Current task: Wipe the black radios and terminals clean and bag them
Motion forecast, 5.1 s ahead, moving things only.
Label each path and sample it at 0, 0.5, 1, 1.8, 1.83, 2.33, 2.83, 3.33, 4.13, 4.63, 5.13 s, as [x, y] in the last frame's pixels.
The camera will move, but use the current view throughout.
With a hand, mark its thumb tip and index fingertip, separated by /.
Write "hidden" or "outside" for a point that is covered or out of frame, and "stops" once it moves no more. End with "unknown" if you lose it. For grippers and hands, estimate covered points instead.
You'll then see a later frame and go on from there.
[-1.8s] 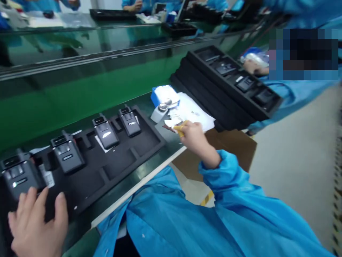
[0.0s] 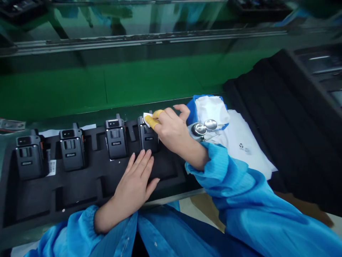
small white cleaning wipe: [147, 118] [142, 116] [166, 122] [156, 126] [152, 125] [110, 121] [113, 123] [115, 123] [116, 142] [128, 135] [73, 136]
left hand: [154, 175]/[153, 158] [155, 176]/[154, 157] [155, 176]/[156, 157] [146, 179]/[147, 162] [142, 179]/[142, 162] [122, 174]/[122, 159] unknown
right hand: [152, 121]/[149, 125] [149, 121]/[149, 128] [173, 127]/[168, 134] [165, 133]/[161, 137] [161, 131]/[157, 135] [115, 126]/[116, 130] [117, 128]/[120, 132] [118, 127]/[122, 129] [122, 143]/[127, 147] [136, 140]/[133, 141] [74, 136]/[83, 138]

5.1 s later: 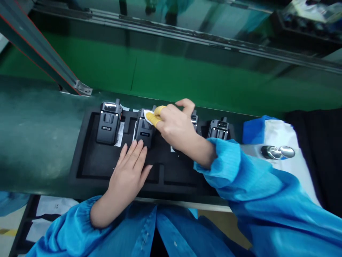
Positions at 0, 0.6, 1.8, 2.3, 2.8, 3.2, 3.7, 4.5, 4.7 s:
black handheld radio: [219, 131] [219, 131] [219, 131] [219, 131] [219, 131] [219, 131] [219, 131] [219, 131] [214, 137]
small white cleaning wipe: [148, 116] [146, 111] [131, 116] [115, 106] [123, 108] [108, 129] [183, 123] [272, 206] [247, 192]
left hand: [147, 163]/[149, 145] [146, 162]/[147, 147] [117, 158]/[113, 143] [115, 157]/[111, 141] [115, 157]/[112, 140] [114, 157]/[111, 141] [113, 157]/[111, 140] [124, 140]/[95, 114] [116, 137]/[90, 116]
right hand: [155, 117]/[151, 121] [152, 115]/[151, 120] [135, 118]/[136, 124] [113, 107]/[123, 114] [126, 109]/[127, 117] [110, 132]/[113, 137] [189, 132]/[179, 130] [241, 168]/[244, 155] [204, 157]/[234, 142]

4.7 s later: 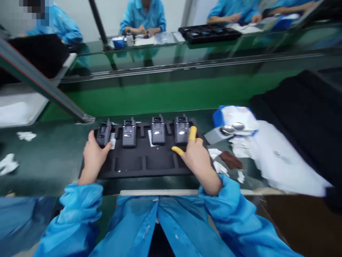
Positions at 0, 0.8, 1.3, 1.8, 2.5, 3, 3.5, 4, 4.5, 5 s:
small white cleaning wipe: [220, 168] [220, 168] [220, 168] [220, 168] [220, 168] [220, 168] [222, 164] [205, 123] [238, 126] [190, 108]
left hand: [109, 142]/[93, 132] [91, 140]/[101, 135] [102, 150]/[92, 141] [136, 145]/[123, 127] [119, 135]/[126, 134] [124, 140]/[126, 134] unknown
right hand: [177, 146]/[194, 130] [196, 133]/[185, 133] [188, 140]/[192, 132] [149, 144]/[161, 128] [162, 134]/[155, 135] [160, 145]/[165, 128] [230, 168]/[222, 162] [220, 131]/[205, 125] [250, 128]/[237, 126] [193, 112]/[186, 109]

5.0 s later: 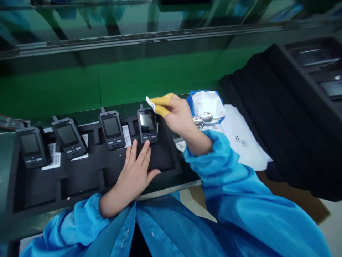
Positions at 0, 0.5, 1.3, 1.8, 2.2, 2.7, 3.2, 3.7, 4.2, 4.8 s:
small white cleaning wipe: [150, 104] [138, 98] [144, 109] [138, 113] [149, 128] [140, 116] [138, 150] [112, 124] [106, 125] [114, 119]
left hand: [157, 168]/[150, 148] [154, 163]/[147, 145] [154, 163]/[151, 146] [155, 164]/[153, 149] [155, 164]/[153, 149] [155, 164]/[152, 149] [126, 169]/[127, 159] [128, 168]/[123, 151] [127, 168]/[123, 152] [125, 167]/[124, 152]
right hand: [155, 107]/[147, 103] [141, 101]/[135, 98] [152, 112]/[148, 118] [146, 116]/[141, 121] [157, 131]/[151, 136] [148, 116]/[144, 123] [146, 147]/[145, 152] [120, 126]/[119, 128] [111, 127]/[114, 131] [122, 117]/[121, 122]

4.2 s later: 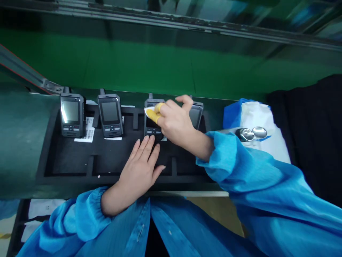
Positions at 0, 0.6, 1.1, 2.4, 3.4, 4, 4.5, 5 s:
small white cleaning wipe: [149, 111] [158, 106] [158, 118] [152, 108] [111, 103] [108, 126] [119, 108] [112, 137]
left hand: [162, 163]/[158, 145] [160, 161]/[159, 145] [158, 163]/[157, 151] [154, 161]/[155, 149] [127, 157]/[122, 140] [126, 158]/[122, 140] [127, 157]/[122, 140] [117, 158]/[117, 147]
right hand: [154, 115]/[152, 119] [167, 106]/[159, 112] [169, 122]/[158, 125] [160, 112]/[155, 117] [118, 108]/[116, 112] [111, 127]/[118, 131] [127, 110]/[122, 114] [118, 137]/[121, 140]

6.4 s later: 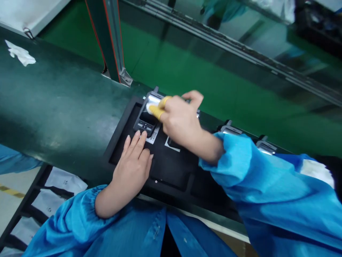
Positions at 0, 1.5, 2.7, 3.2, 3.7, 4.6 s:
small white cleaning wipe: [151, 108] [138, 126] [280, 229] [280, 229] [280, 229] hidden
white translucent plastic bag: [325, 229] [325, 229] [325, 229] [336, 218] [316, 215] [224, 197]
right hand: [156, 111]/[152, 116] [143, 132]/[145, 139] [319, 242]/[308, 230] outside outside [287, 217]/[265, 195]

